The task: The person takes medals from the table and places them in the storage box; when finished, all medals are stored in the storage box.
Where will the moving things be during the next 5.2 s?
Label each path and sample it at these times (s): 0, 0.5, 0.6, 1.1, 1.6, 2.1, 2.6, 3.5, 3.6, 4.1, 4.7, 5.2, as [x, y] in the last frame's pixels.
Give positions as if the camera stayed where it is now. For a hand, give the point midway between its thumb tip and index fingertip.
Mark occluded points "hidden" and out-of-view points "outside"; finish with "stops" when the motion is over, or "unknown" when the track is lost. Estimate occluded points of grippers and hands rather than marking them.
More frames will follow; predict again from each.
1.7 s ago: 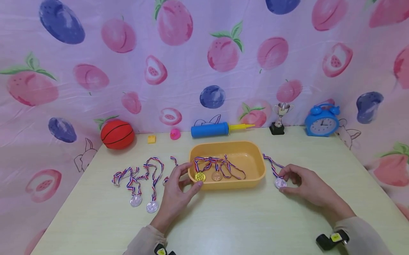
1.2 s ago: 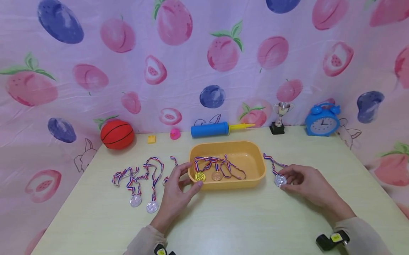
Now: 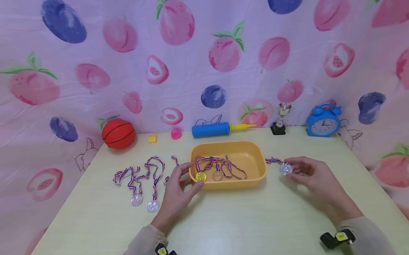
silver medal with striped ribbon: [286, 169] [290, 153] [290, 149] [286, 133] [278, 116] [266, 111] [254, 119] [244, 138] [244, 140] [243, 147] [240, 157] [239, 165]
right hand: [279, 164] [284, 150] [284, 147] [280, 132] [273, 116] [262, 112] [250, 118] [241, 137] [241, 139] [240, 146] [238, 155] [236, 162]

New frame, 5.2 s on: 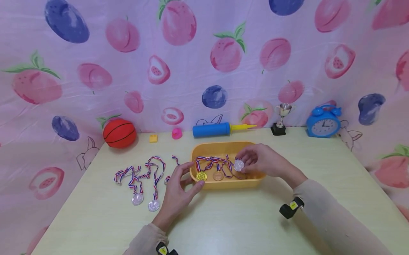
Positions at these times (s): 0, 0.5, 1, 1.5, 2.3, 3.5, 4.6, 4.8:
silver medal with striped ribbon: [239, 165] [239, 173] [237, 177] stops
left hand: [199, 168] [200, 168] [199, 168] [200, 168] [199, 168] [193, 163] [177, 173] [178, 177]
right hand: [237, 162] [236, 168] [237, 163] [246, 151] [257, 160] stops

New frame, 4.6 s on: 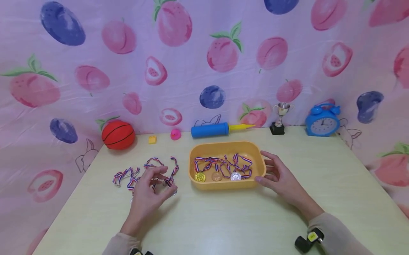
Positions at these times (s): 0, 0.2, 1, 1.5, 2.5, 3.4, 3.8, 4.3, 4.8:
silver medal with striped ribbon: hidden [171, 190] [171, 190] [171, 192] [170, 194] [169, 190] [168, 183] [173, 174] [173, 173]
left hand: [175, 174] [176, 178] [178, 183] [178, 185] [178, 188] [177, 185] [174, 178] [176, 170] [179, 168]

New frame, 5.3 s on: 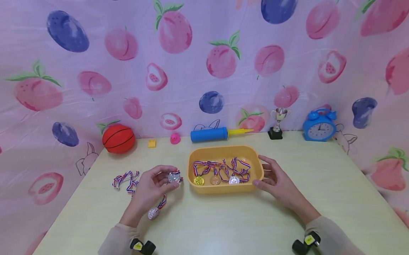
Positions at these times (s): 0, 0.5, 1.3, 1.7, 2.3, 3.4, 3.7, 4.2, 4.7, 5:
silver medal with striped ribbon: [174, 178] [175, 169] [176, 144] [179, 136] [191, 141] [204, 167] [205, 171] [205, 175] [206, 178] [208, 178]
left hand: [181, 173] [181, 164] [183, 141] [185, 134] [197, 141] [208, 164] [208, 167] [208, 171] stops

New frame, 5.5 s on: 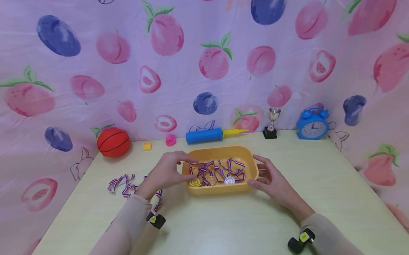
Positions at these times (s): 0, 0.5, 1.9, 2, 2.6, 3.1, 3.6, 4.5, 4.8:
left hand: [199, 167] [185, 163] [165, 193] [165, 195] [163, 203] [162, 210] [161, 211] [161, 206] [161, 205]

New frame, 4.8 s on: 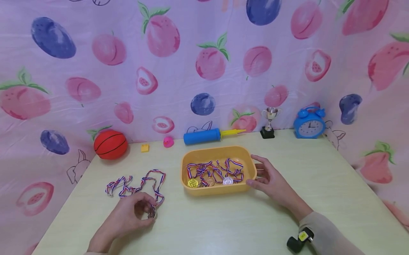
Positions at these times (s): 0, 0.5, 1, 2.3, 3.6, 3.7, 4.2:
silver medal with striped ribbon: [152, 213] [150, 206] [155, 191] [162, 158] [171, 121] [173, 121] [179, 109]
left hand: [160, 207] [159, 201] [163, 187] [168, 155] [178, 122] [179, 121] [185, 110]

